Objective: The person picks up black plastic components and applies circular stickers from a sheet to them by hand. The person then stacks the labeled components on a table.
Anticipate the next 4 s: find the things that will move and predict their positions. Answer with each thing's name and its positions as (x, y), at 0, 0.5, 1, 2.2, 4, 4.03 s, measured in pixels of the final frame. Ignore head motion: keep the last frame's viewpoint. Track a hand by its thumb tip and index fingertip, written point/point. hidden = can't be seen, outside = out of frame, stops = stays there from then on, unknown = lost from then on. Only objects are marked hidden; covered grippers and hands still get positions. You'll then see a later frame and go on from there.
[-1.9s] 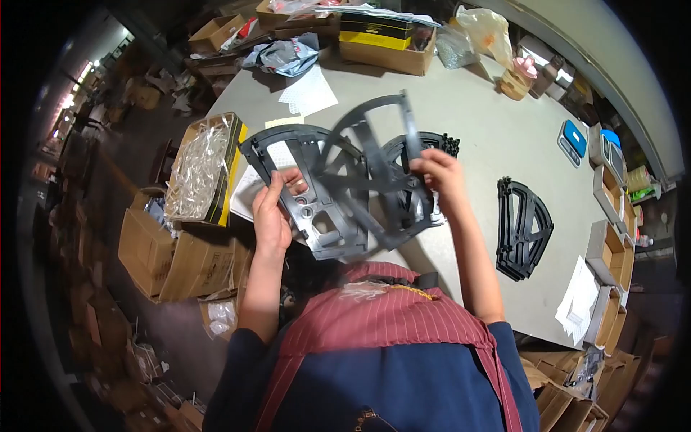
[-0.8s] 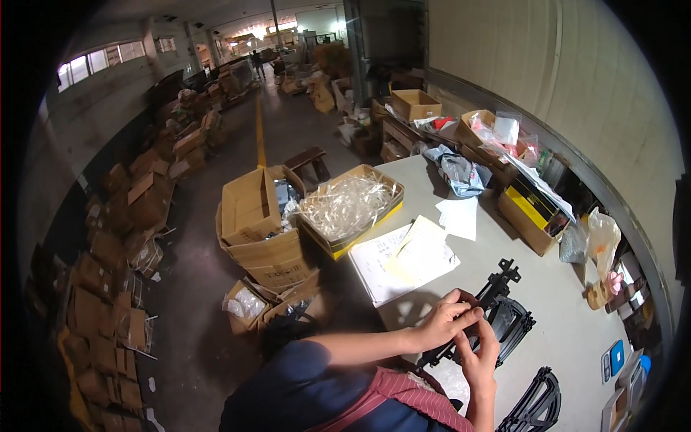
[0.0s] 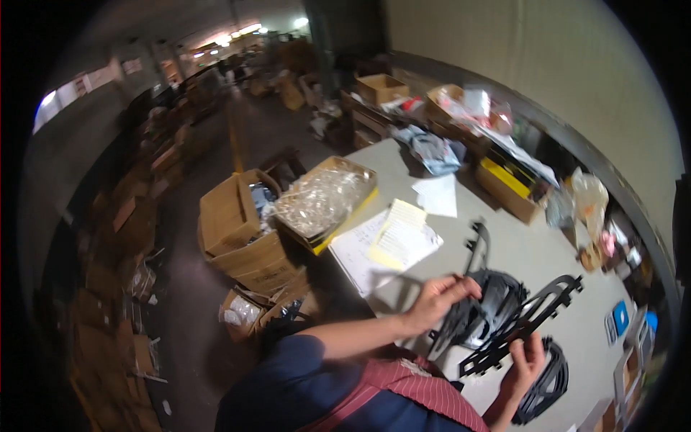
black fan-shaped plastic component: (520, 326) (558, 385) (545, 379) (549, 383) stops
black fan-shaped plastic component: (462, 292) (409, 260) (429, 271) (470, 297) (481, 283) (481, 283)
left hand: (469, 285)/(477, 294) (416, 242)/(421, 254) (440, 255)/(444, 268) (448, 309)/(446, 286) (338, 330)/(331, 324) (332, 329)/(326, 325)
right hand: (513, 344)/(524, 323) (549, 377)/(550, 379) (543, 375)/(548, 366) (487, 330)/(496, 315) (468, 389)/(484, 377) (467, 387)/(483, 376)

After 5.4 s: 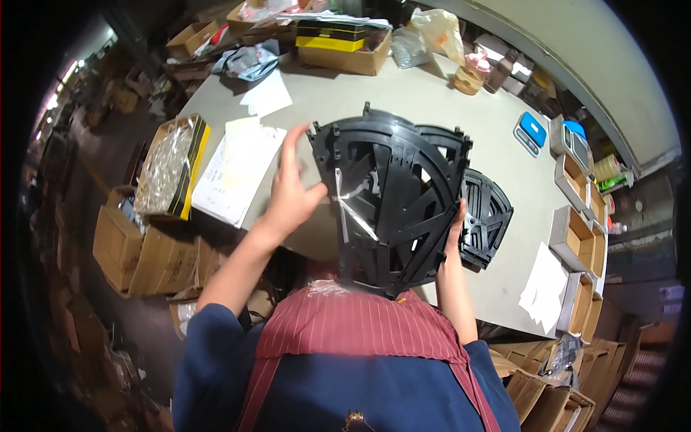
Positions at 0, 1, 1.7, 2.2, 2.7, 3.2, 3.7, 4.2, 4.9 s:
bundle of black plastic components: (391, 202) (408, 205) (400, 199) (401, 202) (393, 198) (400, 196) (422, 203) (404, 202) (362, 192)
clear plastic tie strip: (348, 207) (359, 179) (357, 177) (359, 177) (332, 149) (354, 162) (239, 132) (198, 139) hidden
left hand: (320, 178)/(320, 137) (360, 178)/(362, 177) (351, 191)/(338, 196) (351, 198)/(337, 200) (258, 129)/(247, 147) (338, 177)/(342, 164) (239, 133)/(239, 131) (196, 167)/(186, 157) (326, 180)/(335, 178)
right hand: (466, 201)/(431, 186) (435, 232)/(445, 208) (428, 230)/(445, 203) (426, 230)/(445, 203) (429, 240)/(438, 212) (432, 237)/(434, 214) (448, 251)/(449, 230) (441, 234)/(445, 224) (412, 211)/(413, 210)

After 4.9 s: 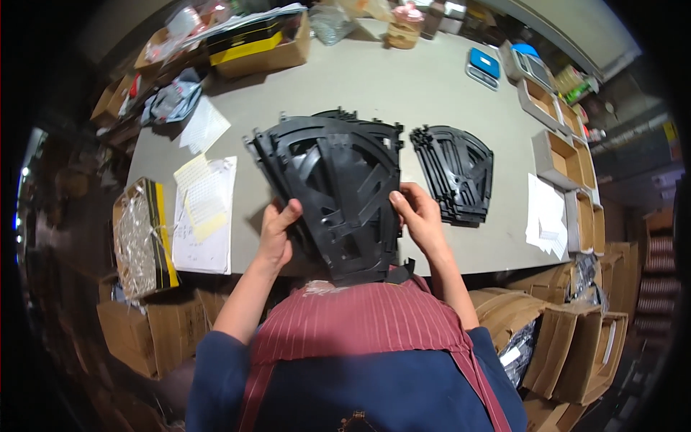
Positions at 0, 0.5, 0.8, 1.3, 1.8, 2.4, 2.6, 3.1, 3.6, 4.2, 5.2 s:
bundle of black plastic components: (335, 198) (337, 190) (340, 192) (327, 195) (322, 192) (311, 189) (310, 181) (270, 203) (209, 222) (208, 222) (237, 215)
black fan-shaped plastic component: hidden hidden hidden (343, 197) (458, 142) (455, 171) (464, 167) stops
black fan-shaped plastic component: hidden hidden hidden hidden hidden (309, 187) (307, 178) (323, 121) (305, 161) (308, 164) (311, 165)
black fan-shaped plastic component: hidden hidden hidden hidden hidden hidden hidden hidden (227, 213) (217, 212) (351, 151)
left hand: (293, 203)/(301, 194) (297, 201)/(303, 189) (293, 200)/(304, 190) (277, 212)/(310, 188) (264, 188)/(289, 180) (255, 180)/(282, 169) (264, 176)/(293, 164) (213, 198)/(238, 182) (160, 251)/(174, 230) (169, 260)/(179, 242) (182, 230)/(201, 213)
right hand: (393, 197)/(394, 193) (404, 186)/(410, 188) (412, 182)/(415, 174) (405, 186)/(408, 183) (508, 143)/(506, 139) (469, 158)/(475, 147) (348, 197)/(352, 175) (360, 134)/(363, 112) (341, 151)/(343, 146) (346, 154)/(347, 150) (400, 129)/(387, 137)

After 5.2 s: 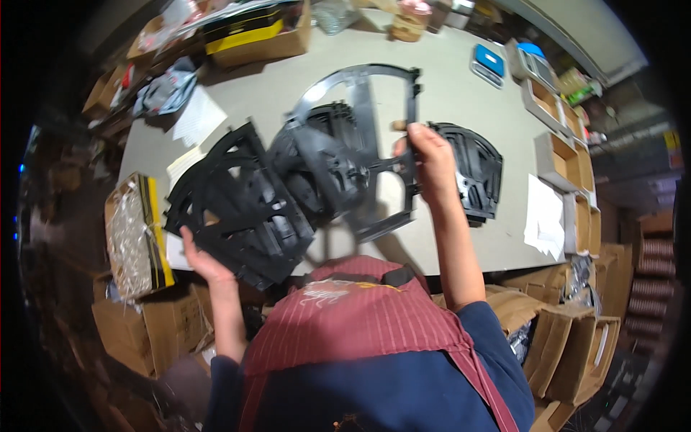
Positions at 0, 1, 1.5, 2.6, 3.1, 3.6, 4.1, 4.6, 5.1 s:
bundle of black plastic components: (238, 211) (236, 204) (265, 190) (290, 190) (307, 187) (300, 186) (305, 186) (257, 194) (165, 213)
black fan-shaped plastic component: (362, 149) (330, 141) (330, 141) (330, 141) hidden hidden hidden hidden hidden
black fan-shaped plastic component: hidden (265, 197) (476, 128) hidden hidden hidden hidden hidden hidden
black fan-shaped plastic component: hidden hidden (272, 192) (459, 155) (478, 166) stops
black fan-shaped plastic component: hidden hidden hidden (289, 191) (306, 187) (300, 186) (304, 189) (318, 120) (308, 164)
left hand: (180, 227)/(200, 209) (190, 201)/(212, 193) (212, 188)/(227, 190) (245, 179)/(265, 185) (258, 184)/(278, 175) (255, 183)/(273, 177) (268, 182)/(284, 179) (212, 191)/(230, 192) (135, 236)/(143, 226)
right hand: (414, 129)/(399, 137) (314, 167)/(321, 169) (513, 136)/(505, 122) (504, 149)/(499, 152) (508, 158)/(518, 155) (509, 169)/(517, 162) (430, 156)/(433, 139) (351, 155)/(351, 139) (344, 153)/(346, 144)

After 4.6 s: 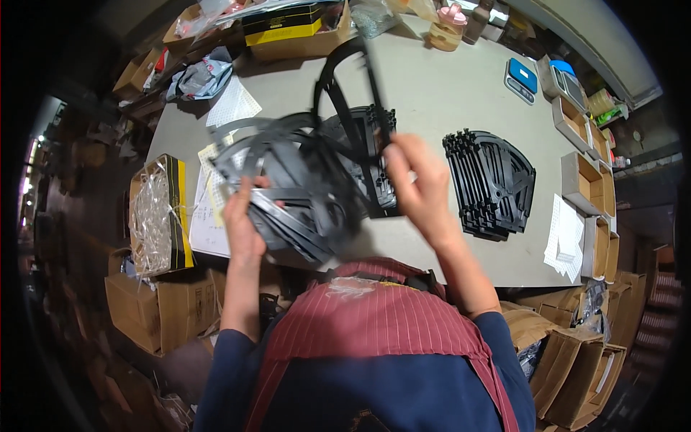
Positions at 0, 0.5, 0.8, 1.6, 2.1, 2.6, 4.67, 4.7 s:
bundle of black plastic components: (286, 189) (192, 199) (232, 192) (250, 191) (210, 198) (247, 173) (330, 168) (332, 167)
black fan-shaped plastic component: (354, 121) (338, 164) (334, 166) hidden hidden hidden hidden hidden
black fan-shaped plastic component: hidden hidden (245, 188) (280, 193) (333, 169) hidden hidden hidden
black fan-shaped plastic component: hidden hidden hidden hidden (219, 190) (289, 166) hidden hidden
left hand: (242, 181)/(260, 184) (159, 218)/(167, 209) (193, 200)/(203, 194) (206, 192)/(228, 183) (167, 211)/(181, 204) (224, 177)/(239, 172) (291, 176)/(312, 168) (292, 175)/(312, 166)
right hand: (384, 158)/(385, 142) (375, 157)/(377, 147) (353, 159)/(357, 145) (319, 166)/(329, 139) (365, 144)/(367, 128) (344, 155)/(345, 155) (330, 218)/(333, 206) (327, 221)/(332, 205)

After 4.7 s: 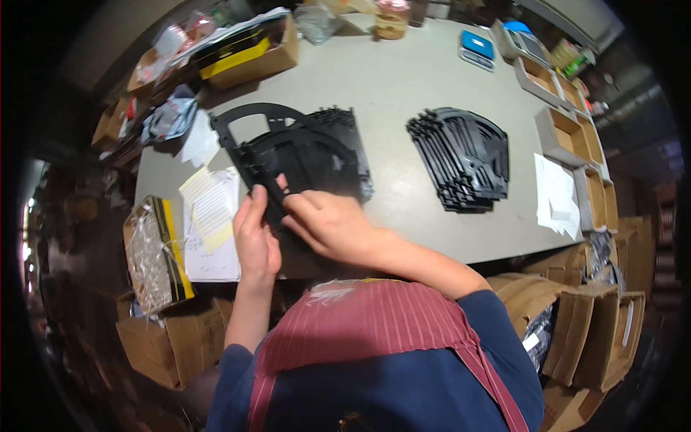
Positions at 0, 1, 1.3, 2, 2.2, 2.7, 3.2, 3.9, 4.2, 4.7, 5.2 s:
stack of black plastic components: (337, 138) (337, 138) (337, 138) (337, 138) (337, 138) (337, 138) (337, 138) (272, 121) stops
stack of black plastic components: (460, 159) (460, 159) (460, 159) (460, 159) (460, 159) (460, 159) (460, 159) (460, 159) (452, 147) (417, 122) (416, 113)
black fan-shaped plastic component: (300, 181) (481, 153) (481, 148) (481, 148) (481, 148) (481, 148) (481, 148) (481, 148) (472, 138) (437, 113) (434, 106)
black fan-shaped plastic component: (268, 151) (221, 194) (254, 182) (302, 175) (301, 175) (303, 171) (290, 157) (263, 122) stops
left hand: (255, 188)/(274, 177) (221, 186)/(227, 183) (287, 153)/(270, 167) (339, 156)/(321, 162) (335, 154)/(317, 159) (342, 156)/(323, 142) (339, 199)/(352, 167) (301, 162)/(313, 130) (295, 166)/(294, 140) (225, 209)/(195, 208) (246, 165)/(235, 166)
right hand: (294, 224)/(295, 208) (466, 155)/(468, 146) (434, 147)/(434, 136) (356, 216)/(357, 173) (358, 209)/(358, 170) (356, 210)/(361, 170) (353, 195)/(362, 160) (522, 187)/(528, 181) (493, 180)/(490, 178) (462, 147)/(464, 143) (409, 168)/(396, 154)

